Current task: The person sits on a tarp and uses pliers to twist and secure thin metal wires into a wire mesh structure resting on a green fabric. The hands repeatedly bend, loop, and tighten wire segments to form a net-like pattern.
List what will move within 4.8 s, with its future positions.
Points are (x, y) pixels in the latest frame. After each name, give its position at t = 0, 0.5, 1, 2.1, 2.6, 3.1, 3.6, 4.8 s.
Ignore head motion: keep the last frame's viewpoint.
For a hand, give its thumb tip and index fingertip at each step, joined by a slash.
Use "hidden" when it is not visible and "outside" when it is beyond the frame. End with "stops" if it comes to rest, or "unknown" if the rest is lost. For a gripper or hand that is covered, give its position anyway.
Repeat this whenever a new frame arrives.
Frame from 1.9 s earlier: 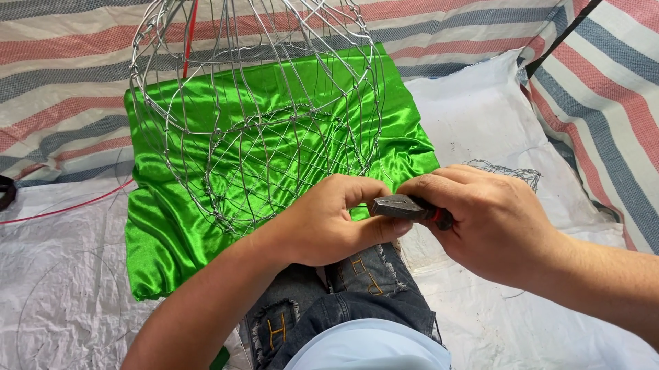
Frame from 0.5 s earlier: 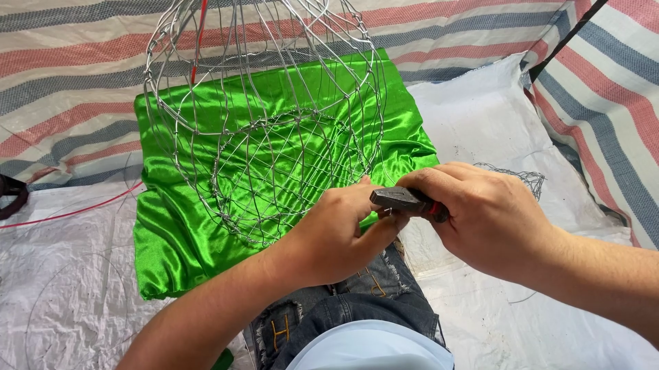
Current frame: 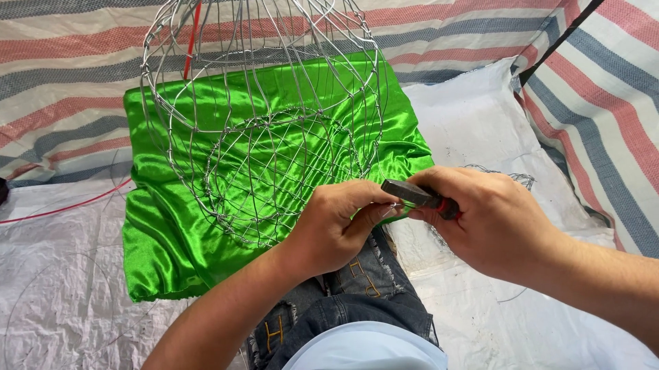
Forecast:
red and black pliers: (439, 203) (453, 199) (455, 202) (491, 206) (454, 266) (461, 269) (449, 255) (448, 247)
large wire basket frame: (266, 119) (259, 118) (256, 123) (252, 128) (256, 130) (266, 129) (270, 131) (272, 133)
left hand: (392, 209)/(397, 203) (411, 220)/(408, 193) (410, 205)/(415, 207) (407, 200)/(401, 209) (412, 212)/(409, 211) (408, 222)/(412, 209) (393, 218)/(402, 222) (394, 229)/(423, 222)
right hand: (411, 211)/(413, 191) (416, 210)/(419, 190) (419, 214)/(420, 196) (477, 223)/(452, 174) (439, 280)/(415, 255) (444, 281)/(421, 247) (441, 263)/(435, 228) (463, 232)/(450, 227)

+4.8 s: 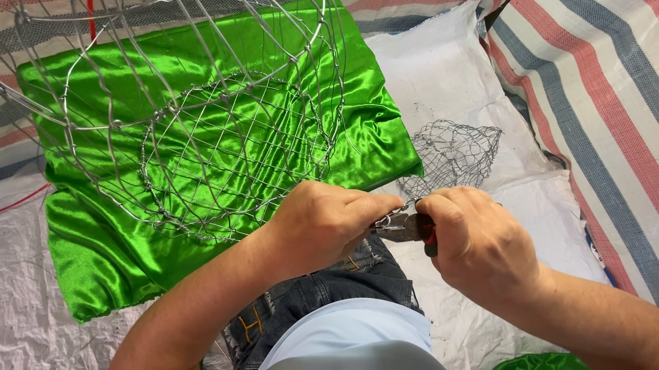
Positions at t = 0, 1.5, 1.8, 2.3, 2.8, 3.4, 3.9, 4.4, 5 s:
red and black pliers: (426, 228) (475, 219) (477, 222) (477, 226) (479, 228) (482, 230) (488, 228) (487, 232) (491, 234)
large wire basket frame: (204, 113) (193, 123) (192, 122) (192, 122) (189, 125) (188, 125) (193, 123) (193, 124) (188, 121)
left hand: (367, 214)/(398, 204) (394, 231)/(399, 203) (394, 232)/(396, 198) (398, 235)/(400, 194) (398, 239)/(398, 201) (396, 233)/(399, 201) (399, 230)/(408, 198) (401, 230)/(408, 196) (410, 239)/(411, 200)
right hand: (442, 210)/(428, 207) (452, 212)/(436, 192) (452, 210)/(438, 195) (457, 213)/(441, 197) (458, 213)/(447, 203) (456, 208)/(446, 196) (463, 222)/(450, 195) (459, 211)/(450, 199) (464, 213)/(453, 193)

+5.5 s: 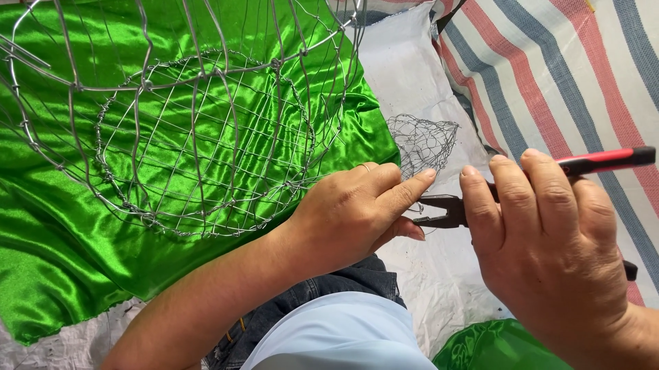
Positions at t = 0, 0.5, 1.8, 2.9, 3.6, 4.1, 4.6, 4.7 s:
red and black pliers: (510, 203) (514, 205) (513, 204) (402, 296) (374, 249) (346, 248) stops
large wire basket frame: (183, 97) (186, 96) (187, 98) (199, 108) (216, 135) (198, 128) stops
left hand: (426, 231)/(430, 175) (430, 228)/(433, 166) (435, 221)/(432, 165) (400, 253)/(405, 236) (347, 283)/(364, 263) (315, 299)/(320, 278) (298, 276)/(288, 252) (289, 271)/(269, 230)
right hand: (476, 191)/(470, 172) (493, 187)/(480, 169) (488, 184)/(479, 167) (409, 320)/(371, 296) (362, 253)/(352, 235) (324, 254)/(322, 240) (323, 246)/(328, 231) (324, 249)/(329, 231)

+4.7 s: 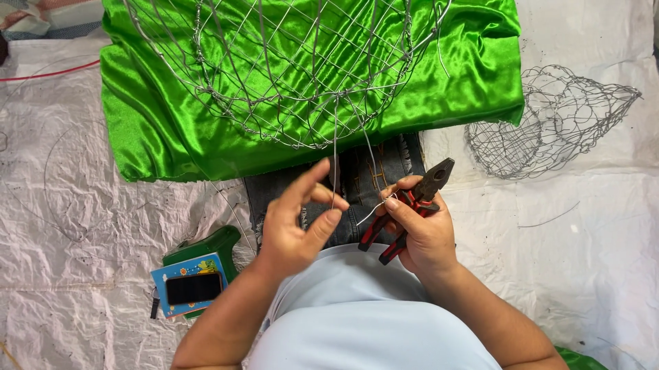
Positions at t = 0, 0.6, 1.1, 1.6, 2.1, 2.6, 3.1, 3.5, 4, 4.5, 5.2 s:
red and black pliers: (412, 206) (410, 205) (415, 204) (409, 205) (409, 201) (408, 202) (413, 209) (392, 242) (402, 244) (398, 251) (392, 239)
large wire basket frame: (288, 37) (292, 44) (294, 53) (289, 59) (288, 69) (284, 67) (283, 71) (283, 77) (284, 83) stops
left hand: (336, 210)/(328, 161) (331, 141)/(344, 132) (356, 198)/(355, 197) (351, 197)/(353, 201) (356, 200)/(357, 201) (360, 204)/(361, 203) (361, 196)/(360, 199) (360, 188)/(363, 195) (368, 193)/(375, 193) (373, 194)/(382, 197) (378, 193)/(383, 192)
right hand: (386, 202)/(399, 186) (384, 207)/(398, 190) (391, 198)/(407, 185) (383, 198)/(397, 184) (382, 192)/(397, 180) (382, 193)/(397, 181) (388, 203)/(402, 191) (379, 251)/(374, 232) (394, 254)/(383, 229) (395, 262)/(381, 240) (385, 250)/(371, 235)

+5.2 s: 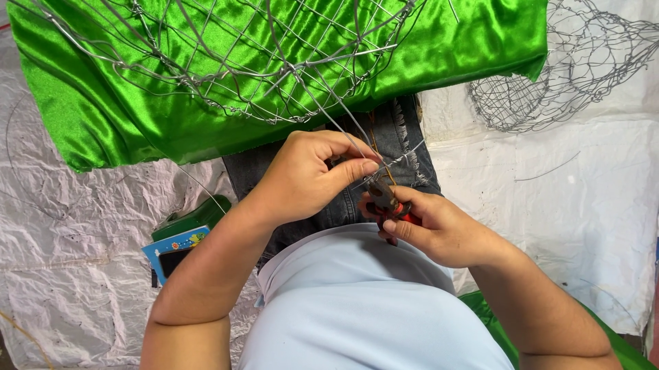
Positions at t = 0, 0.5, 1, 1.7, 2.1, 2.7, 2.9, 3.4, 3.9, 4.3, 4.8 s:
red and black pliers: (391, 211) (395, 212) (399, 221) (396, 225) (395, 230) (402, 231) (401, 228) (403, 226) (404, 225) stops
large wire basket frame: (247, 27) (248, 27) (247, 28) (256, 30) (260, 28) (268, 32) (268, 31) (271, 32) (271, 35) (269, 39) (267, 43)
left hand: (375, 161)/(380, 160) (383, 167)/(382, 166) (382, 171)/(380, 167) (387, 177)/(388, 180) (387, 181)/(385, 183) (390, 181)/(392, 183) (390, 178)/(392, 178) (388, 175)/(379, 177) (388, 174)/(373, 177) (388, 178)/(377, 180) (392, 186)/(392, 184)
right hand: (383, 223)/(367, 206) (388, 229)/(370, 217) (392, 240)/(370, 228) (396, 242)/(367, 225) (395, 245)/(369, 232) (385, 251)/(374, 234) (385, 246)/(371, 229) (391, 242)/(375, 214) (391, 241)/(375, 218) (397, 237)/(382, 208) (383, 228)/(381, 218)

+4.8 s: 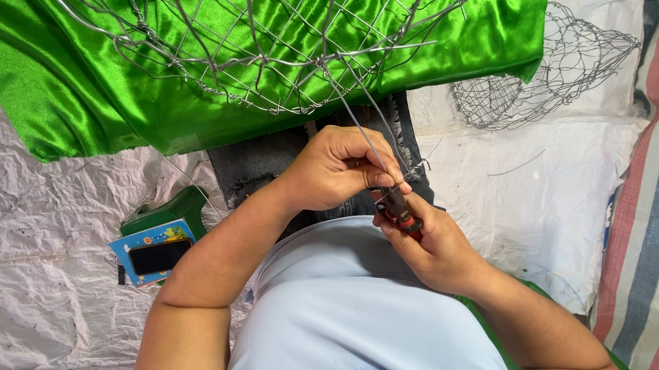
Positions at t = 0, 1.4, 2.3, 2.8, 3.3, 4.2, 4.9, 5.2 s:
left hand: (400, 185)/(400, 183) (394, 180)/(393, 179) (393, 177)/(392, 174) (392, 177)/(392, 183) (391, 176)/(394, 179) (385, 180)/(386, 181) stops
right hand: (382, 226)/(379, 216) (379, 227)/(380, 213) (378, 218)/(373, 208) (376, 224)/(374, 216) (374, 226)/(370, 211) (376, 214)/(378, 197) (376, 215)/(379, 198) (378, 214)/(382, 204)

